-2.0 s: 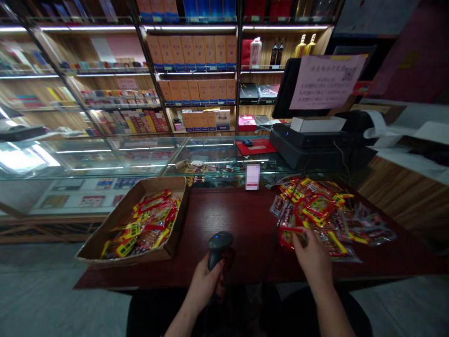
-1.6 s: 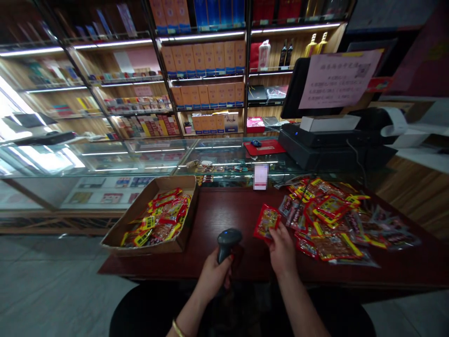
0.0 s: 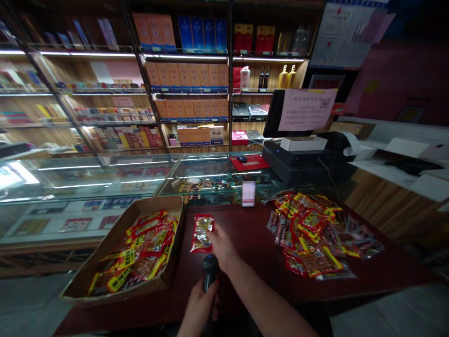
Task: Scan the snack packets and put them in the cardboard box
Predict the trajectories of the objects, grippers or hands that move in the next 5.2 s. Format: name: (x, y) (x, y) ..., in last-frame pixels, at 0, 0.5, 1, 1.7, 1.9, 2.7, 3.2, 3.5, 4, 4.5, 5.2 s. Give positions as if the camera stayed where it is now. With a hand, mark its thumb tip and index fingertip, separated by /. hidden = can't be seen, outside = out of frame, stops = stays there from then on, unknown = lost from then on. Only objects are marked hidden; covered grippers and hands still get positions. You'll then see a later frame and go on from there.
black handheld barcode scanner: (210, 269) (213, 269) (211, 268) (208, 280) (212, 285) (213, 281) (205, 274) (205, 275) (205, 275) (206, 275) (212, 270)
small red square snack packet: (203, 233) (137, 234) stops
narrow clear snack stick packet: hidden hidden (258, 209) (231, 248) (233, 249) (240, 249) (212, 235) (107, 283) stops
narrow clear snack stick packet: hidden hidden hidden (266, 224) (266, 224) (266, 224) (266, 224) (266, 224) (266, 224) (255, 224) (242, 232)
left hand: (220, 276)/(217, 285) (219, 280)/(218, 285) (217, 280)/(217, 283) (214, 297)/(213, 298) (219, 303)/(215, 301) (222, 298)/(219, 299) (211, 286)/(212, 289) (210, 287)/(211, 290) (210, 286)/(211, 290) (212, 287)/(212, 291) (219, 286)/(216, 291)
right hand: (204, 231)/(203, 225) (251, 208)/(248, 207) (261, 218)/(256, 214) (238, 248)/(237, 230) (235, 252)/(236, 235) (246, 251)/(245, 246) (211, 239)/(214, 232) (203, 223)/(203, 214) (238, 244)/(244, 233) (262, 228)/(263, 215) (247, 237)/(251, 231)

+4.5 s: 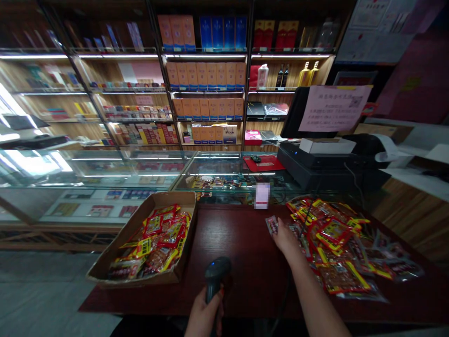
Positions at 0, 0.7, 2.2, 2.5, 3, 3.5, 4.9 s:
black handheld barcode scanner: (217, 273) (223, 269) (228, 261) (228, 257) (221, 263) (215, 264) (221, 268)
narrow clear snack stick packet: (273, 227) (261, 235) (256, 240) (256, 239) (251, 235) (152, 237) (152, 237)
narrow clear snack stick packet: hidden (295, 237) (295, 237) (295, 237) (295, 237) (295, 237) (242, 245)
left hand: (223, 287)/(222, 290) (231, 287)/(227, 291) (236, 279)/(231, 284) (237, 273)/(232, 276) (229, 274)/(226, 278) (226, 272)/(223, 276) (228, 287)/(224, 292)
right hand: (276, 232)/(277, 218) (260, 240)/(264, 234) (260, 243)/(263, 236) (259, 242)/(264, 236) (252, 237)/(257, 230) (207, 219)/(208, 210) (250, 253)/(242, 233)

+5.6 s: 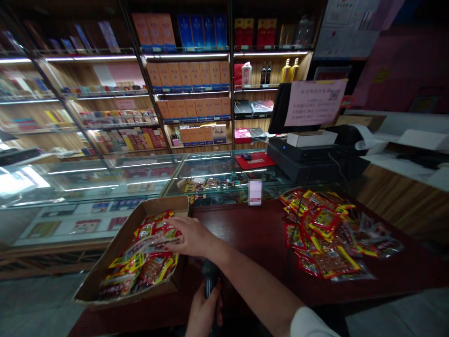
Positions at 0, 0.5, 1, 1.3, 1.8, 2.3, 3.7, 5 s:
black handheld barcode scanner: (210, 271) (213, 268) (214, 268) (214, 268) (217, 273) (219, 269) (216, 264) (217, 264)
narrow clear snack stick packet: (161, 238) (167, 247) stops
narrow clear snack stick packet: hidden hidden (283, 192) (253, 230) (244, 241) (244, 243) (243, 237) (167, 224)
small red square snack packet: hidden hidden hidden (292, 234) (292, 234) (292, 234) (292, 234) (251, 227)
right hand: (171, 244)/(167, 220) (276, 187)/(278, 186) (272, 192)/(271, 193) (256, 239)/(258, 233) (253, 242)/(249, 242) (255, 243)/(250, 242) (249, 237)/(246, 237) (251, 229)/(251, 223)

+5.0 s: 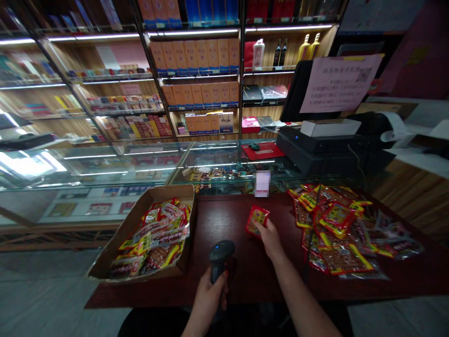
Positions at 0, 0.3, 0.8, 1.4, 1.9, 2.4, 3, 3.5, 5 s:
black handheld barcode scanner: (221, 256) (224, 263) (235, 263) (234, 266) (239, 260) (239, 255) (216, 262) (222, 258) (228, 258)
small red square snack packet: (257, 221) (251, 227) (251, 227) (250, 228) (248, 230) (249, 227) (173, 233) stops
left hand: (229, 271)/(225, 274) (232, 282)/(229, 283) (241, 285)/(239, 284) (237, 291)/(236, 289) (241, 281)/(242, 275) (240, 277)/(241, 277) (228, 270)/(224, 276) (228, 271)/(226, 272) (235, 277)/(231, 279)
right hand: (257, 223)/(257, 217) (252, 226)/(252, 223) (255, 224)/(254, 223) (255, 224)/(252, 222) (252, 225)/(251, 224) (254, 225)/(251, 224) (197, 217)/(198, 207) (274, 225)/(287, 217) (267, 223)/(266, 223)

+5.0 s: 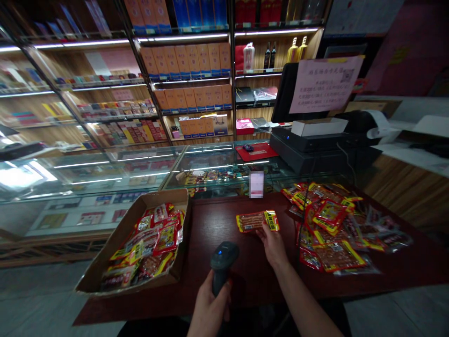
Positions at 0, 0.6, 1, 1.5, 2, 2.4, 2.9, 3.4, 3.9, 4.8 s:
black handheld barcode scanner: (223, 260) (226, 259) (226, 259) (226, 262) (213, 265) (218, 261) (219, 261) (219, 261) (227, 264) (234, 268)
long yellow-edged snack packet: (257, 222) (255, 221) (255, 221) (256, 222) (190, 219) (143, 226) (143, 226) (143, 226) hidden hidden
long yellow-edged snack packet: hidden hidden hidden hidden hidden hidden (302, 195) (257, 233) (257, 240) (249, 238)
left hand: (230, 279)/(227, 282) (234, 279)/(232, 281) (234, 283)/(231, 287) (235, 282)/(232, 285) (225, 273)/(223, 274) (227, 273)/(224, 273) (227, 273)/(224, 272) (227, 274)/(224, 274) (234, 284)/(231, 285) (243, 290)/(240, 291)
right hand: (262, 223)/(261, 223) (263, 222)/(261, 223) (262, 223)/(260, 224) (263, 224)/(264, 224) (199, 220)/(199, 217) (258, 207)/(266, 195) (294, 204)/(291, 197) (251, 236)/(254, 224) (262, 236)/(265, 223) (264, 239)/(257, 233)

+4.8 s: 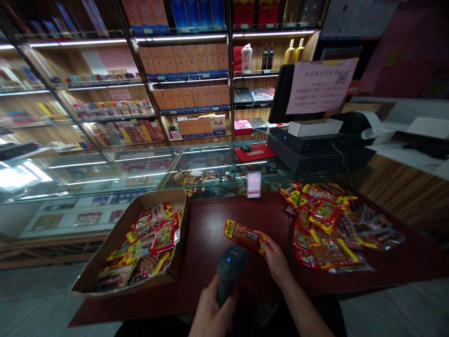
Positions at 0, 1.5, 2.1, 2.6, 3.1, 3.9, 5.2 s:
black handheld barcode scanner: (231, 267) (215, 262) (214, 263) (216, 269) (233, 270) (238, 274) (216, 260)
long yellow-edged snack packet: (246, 237) (141, 231) stops
narrow clear snack stick packet: (290, 210) hidden (258, 227) (242, 235) (245, 232) (244, 233) (216, 227)
left hand: (239, 288)/(236, 290) (223, 273)/(221, 272) (221, 274)/(220, 274) (225, 285)/(221, 285) (240, 293)/(239, 285) (243, 297)/(243, 292) (225, 271)/(223, 272)
right hand: (260, 238)/(254, 232) (273, 218)/(285, 211) (266, 222)/(265, 207) (250, 233)/(248, 233) (257, 233)/(249, 230) (257, 232)/(250, 231) (230, 224)/(224, 221)

